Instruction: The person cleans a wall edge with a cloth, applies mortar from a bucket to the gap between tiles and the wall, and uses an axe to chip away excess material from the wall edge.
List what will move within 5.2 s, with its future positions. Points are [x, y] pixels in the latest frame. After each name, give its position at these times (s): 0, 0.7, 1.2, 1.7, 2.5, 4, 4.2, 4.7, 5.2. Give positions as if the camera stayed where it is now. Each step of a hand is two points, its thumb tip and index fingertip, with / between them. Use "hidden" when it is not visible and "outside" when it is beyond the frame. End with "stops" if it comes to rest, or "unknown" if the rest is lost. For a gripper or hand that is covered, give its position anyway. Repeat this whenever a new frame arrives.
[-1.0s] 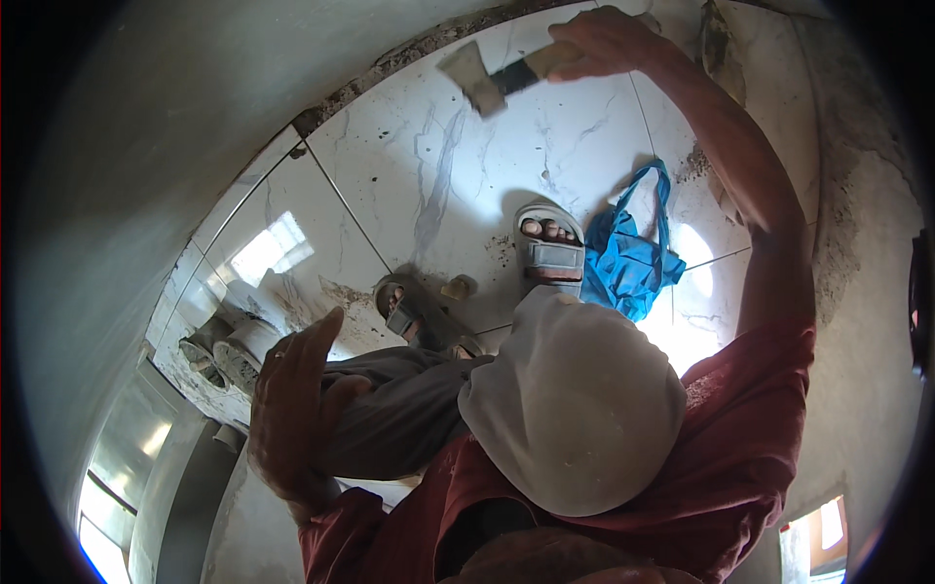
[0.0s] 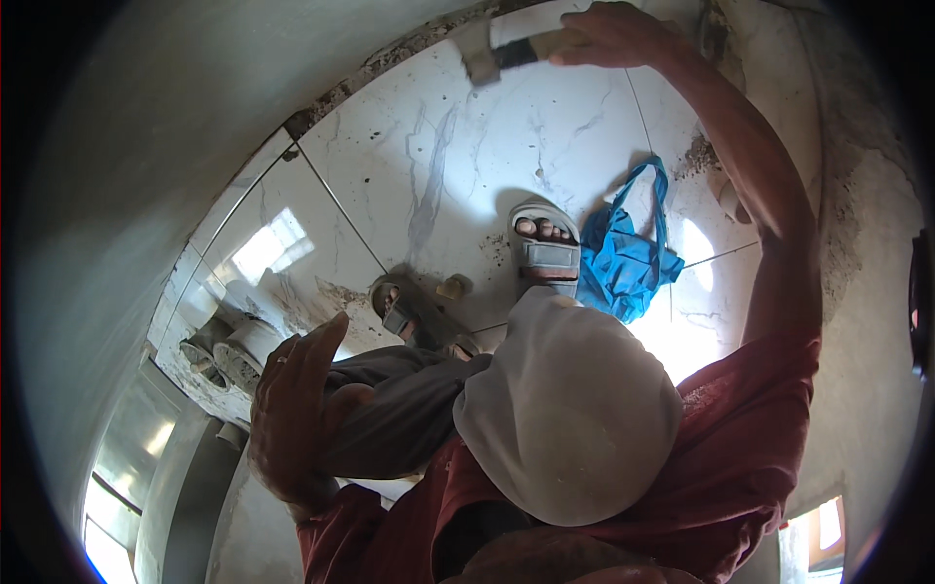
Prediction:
wooden-handled axe: [526, 50] [540, 38] [532, 68] [533, 67] [561, 43] [704, 100] [800, 198] [537, 57] [486, 64]
left hand: [372, 394]/[329, 320] [383, 376]/[344, 300] [378, 378]/[340, 303] [375, 380]/[337, 306] [371, 378]/[332, 303] [481, 318]/[500, 282] [442, 393]/[459, 368] [402, 505]/[432, 485] [464, 476]/[501, 451]
right hand: [562, 53]/[588, 29] [575, 57]/[595, 33] [561, 56]/[588, 33] [573, 60]/[599, 33] [592, 58]/[616, 39] [681, 123]/[669, 122] [780, 197]/[770, 194] [531, 52]/[532, 59] [474, 61]/[473, 68]

